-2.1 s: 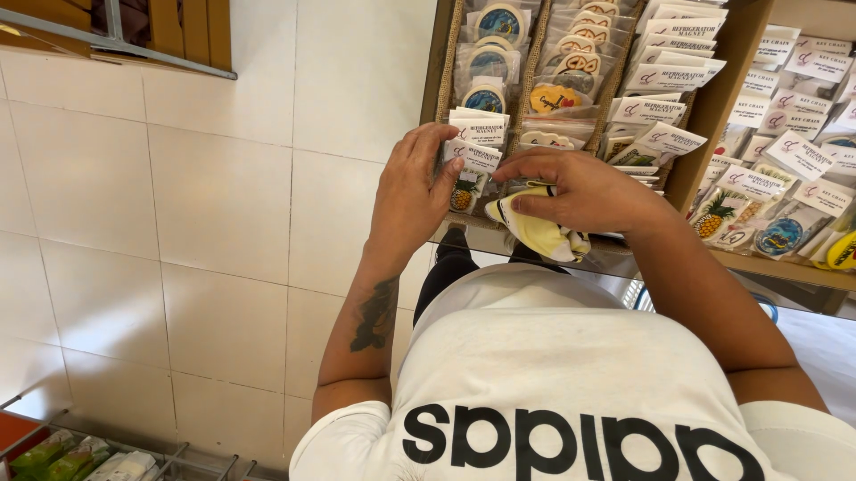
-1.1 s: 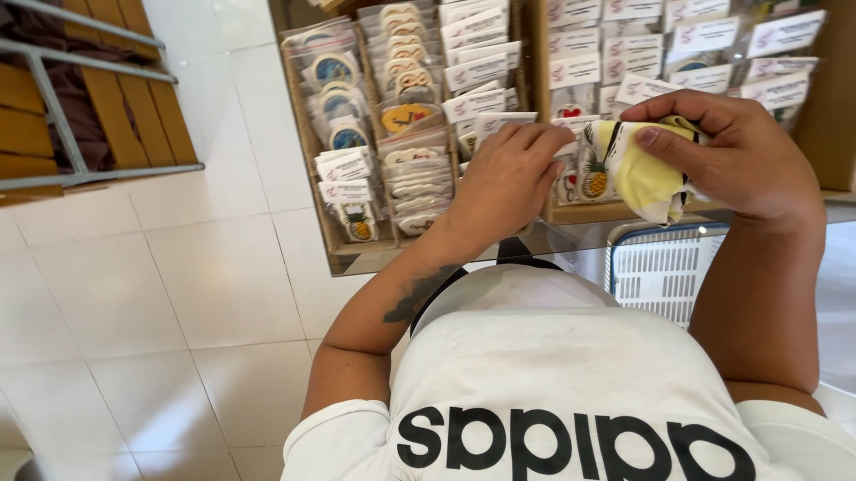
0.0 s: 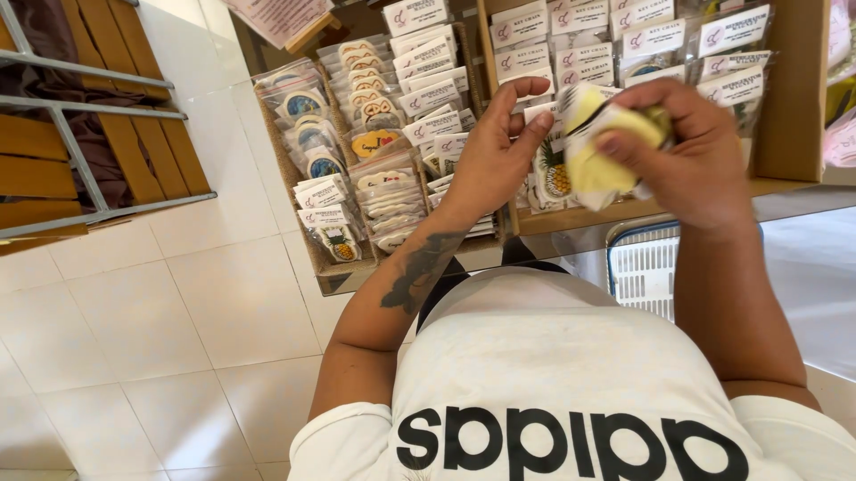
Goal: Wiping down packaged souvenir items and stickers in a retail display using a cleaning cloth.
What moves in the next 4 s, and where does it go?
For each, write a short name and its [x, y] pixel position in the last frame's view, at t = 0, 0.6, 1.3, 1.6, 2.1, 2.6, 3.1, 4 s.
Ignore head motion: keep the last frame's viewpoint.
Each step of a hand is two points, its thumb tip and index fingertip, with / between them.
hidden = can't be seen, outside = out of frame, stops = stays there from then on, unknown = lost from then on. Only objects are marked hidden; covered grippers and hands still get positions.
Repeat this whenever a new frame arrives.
yellow and white cleaning cloth: [605, 147] [492, 238] [387, 265] [383, 273] [387, 281] [392, 277] [390, 275] [539, 133]
packaged pineapple magnet with white label: [551, 158] [425, 203] [340, 242] [337, 252] [343, 260] [345, 255] [334, 249] [334, 242]
left hand: [547, 121]/[548, 84] [408, 193]/[413, 171] [317, 234]/[302, 203] [321, 238]/[317, 236] [327, 248]/[320, 229] [325, 243]/[322, 215] [302, 243]/[309, 209] [442, 218]/[456, 198]
right hand: [606, 140]/[613, 107] [458, 205]/[468, 204] [360, 243]/[360, 239] [357, 258]/[354, 249] [358, 266]/[357, 258] [359, 259]/[364, 251] [353, 252]/[357, 239] [545, 112]/[542, 84]

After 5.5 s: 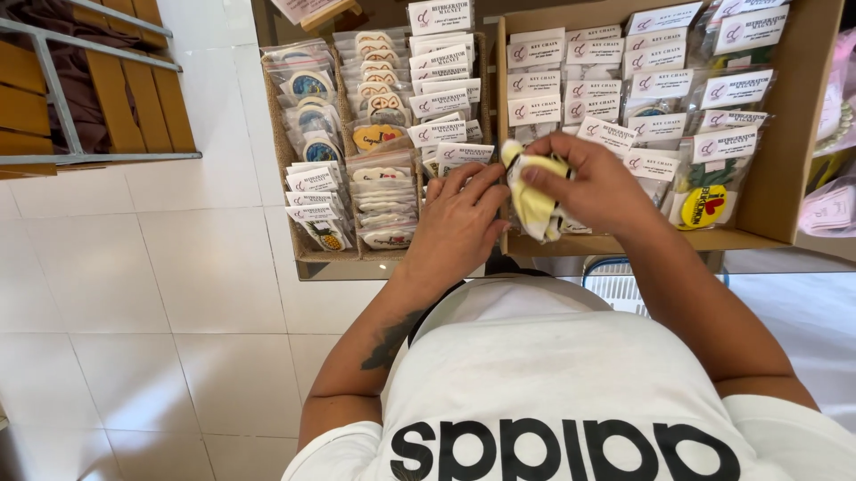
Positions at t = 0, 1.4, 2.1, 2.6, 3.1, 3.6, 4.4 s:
yellow and white cleaning cloth: [534, 194] [661, 220] [523, 238] [397, 259] [367, 259] [366, 258] [367, 235]
packaged pineapple magnet with white label: [605, 138] [601, 161] [465, 141] [337, 219] [335, 238] [336, 232] [344, 224]
left hand: [506, 222]/[507, 190] [602, 141]/[611, 126] [443, 161]/[431, 94] [311, 228]/[313, 204] [309, 248]/[307, 239] [309, 246]/[304, 227] [317, 235]/[320, 209]
right hand: [529, 179]/[526, 168] [657, 199]/[641, 168] [516, 229]/[502, 203] [381, 253]/[370, 233] [346, 251]/[334, 237] [348, 248]/[333, 235] [351, 220]/[329, 202]

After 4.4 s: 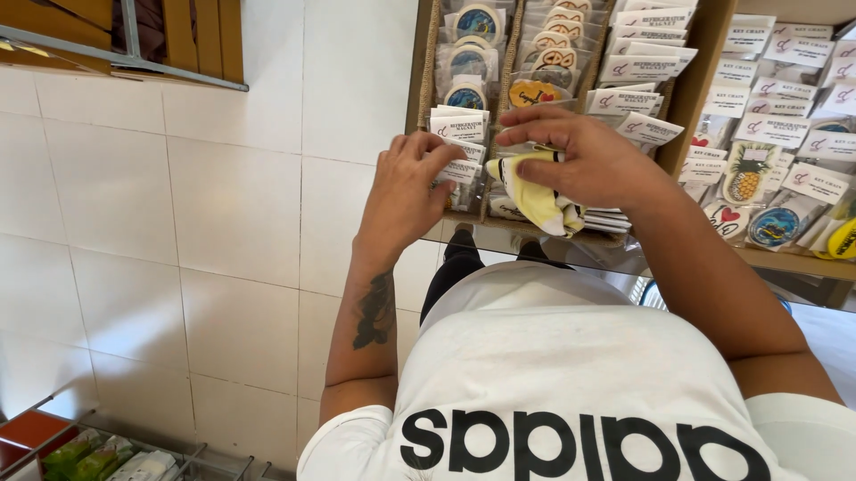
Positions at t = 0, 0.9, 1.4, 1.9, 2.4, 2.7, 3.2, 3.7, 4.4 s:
yellow and white cleaning cloth: [535, 194] [516, 171] [559, 188] [505, 180] [502, 195] [491, 194] [465, 164] [453, 126] [487, 143]
packaged pineapple magnet with white label: [460, 182] [442, 176] stops
left hand: [449, 186]/[464, 159] [439, 139]/[443, 100] [441, 175]/[442, 144] [415, 140]/[424, 114] [435, 70]/[449, 45] [450, 46]/[465, 17] [442, 29]/[461, 17] outside [456, 55]/[449, 41]
right hand: [522, 174]/[500, 151] [522, 147]/[511, 124] [578, 171]/[565, 143] [529, 163]/[527, 136] [523, 185]/[540, 168] [505, 177]/[534, 161] [477, 154]/[503, 124] [467, 112]/[479, 79] [499, 134]/[515, 98]

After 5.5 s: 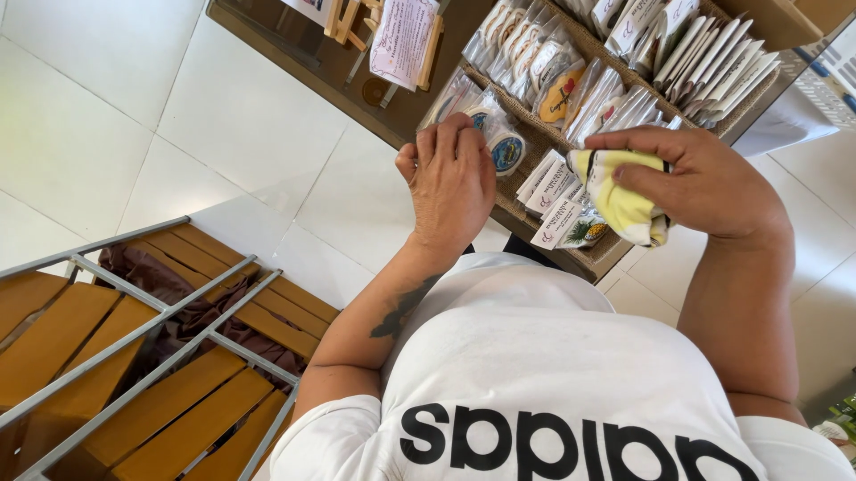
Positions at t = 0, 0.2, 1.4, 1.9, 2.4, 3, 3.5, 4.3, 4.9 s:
yellow and white cleaning cloth: [623, 195] [633, 204] [636, 204] [625, 202] [627, 202] [634, 204] [647, 208] [636, 244] [642, 249]
packaged pineapple magnet with white label: [570, 226] [570, 226] [570, 226] [570, 226] [570, 226] [570, 226] [570, 226] [564, 219] [584, 211]
left hand: [479, 151]/[480, 135] [497, 150]/[503, 131] [543, 181]/[549, 147] [524, 165]/[529, 138] [501, 153]/[514, 116] [529, 174]/[523, 167] [563, 186]/[548, 164] [558, 212]/[557, 196] [583, 214]/[587, 191]
right hand: [624, 179]/[593, 150] [634, 190]/[596, 163] [641, 189]/[606, 163] [630, 187]/[595, 162] [631, 187]/[596, 163] [635, 189]/[599, 164] [647, 190]/[593, 175] [616, 222]/[600, 215] [615, 228]/[597, 181]

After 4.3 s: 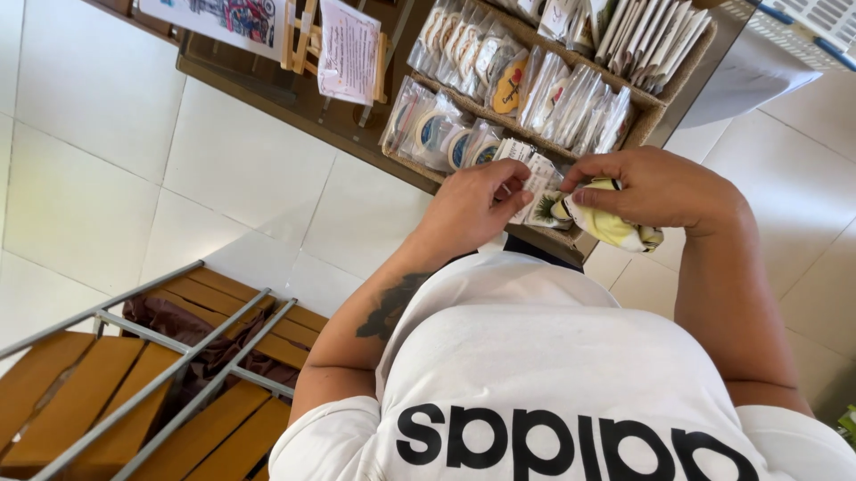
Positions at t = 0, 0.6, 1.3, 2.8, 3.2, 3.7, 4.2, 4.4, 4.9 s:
yellow and white cleaning cloth: [610, 218] [616, 222] [606, 224] [602, 221] [598, 221] [597, 219] [599, 220] [602, 221] [590, 211]
packaged pineapple magnet with white label: [540, 204] [563, 200] [551, 205] [549, 203] [547, 202] [545, 200] [551, 202] [552, 201] [542, 198]
left hand: [525, 197]/[522, 182] [550, 196]/[552, 173] [495, 160]/[491, 142] [502, 159]/[497, 140] [502, 171]/[504, 133] [505, 160]/[504, 140] [540, 171]/[534, 152] [536, 173]/[534, 159] [527, 170]/[512, 143]
right hand: [585, 199]/[571, 195] [585, 205]/[561, 162] [573, 208]/[559, 173] [563, 200]/[558, 172] [559, 195]/[555, 172] [564, 190]/[556, 169] [569, 192]/[560, 174] [569, 191]/[560, 178] [568, 177]/[558, 167]

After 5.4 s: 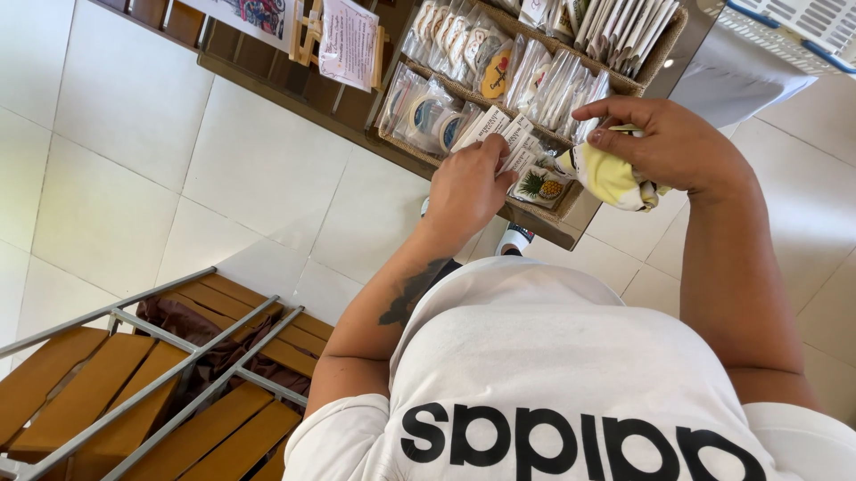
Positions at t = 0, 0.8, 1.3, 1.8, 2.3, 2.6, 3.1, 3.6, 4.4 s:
yellow and white cleaning cloth: [611, 174] [587, 191] [573, 194] [576, 194] [573, 194] [573, 194] [574, 191] [611, 153] [638, 171]
left hand: [509, 176]/[500, 159] [527, 168]/[507, 166] [510, 145]/[512, 140] [474, 150]/[468, 144] [498, 151]/[489, 143] [497, 164]/[491, 157] [483, 153]/[481, 131] [450, 149]/[450, 128] [494, 166]/[498, 137]
right hand: [597, 142]/[577, 121] [560, 168]/[549, 146] [548, 167]/[551, 162] [559, 158]/[552, 153] [559, 156]/[552, 148] [559, 156]/[548, 148] [557, 150]/[548, 148] [598, 136]/[595, 110] [628, 161]/[619, 141]

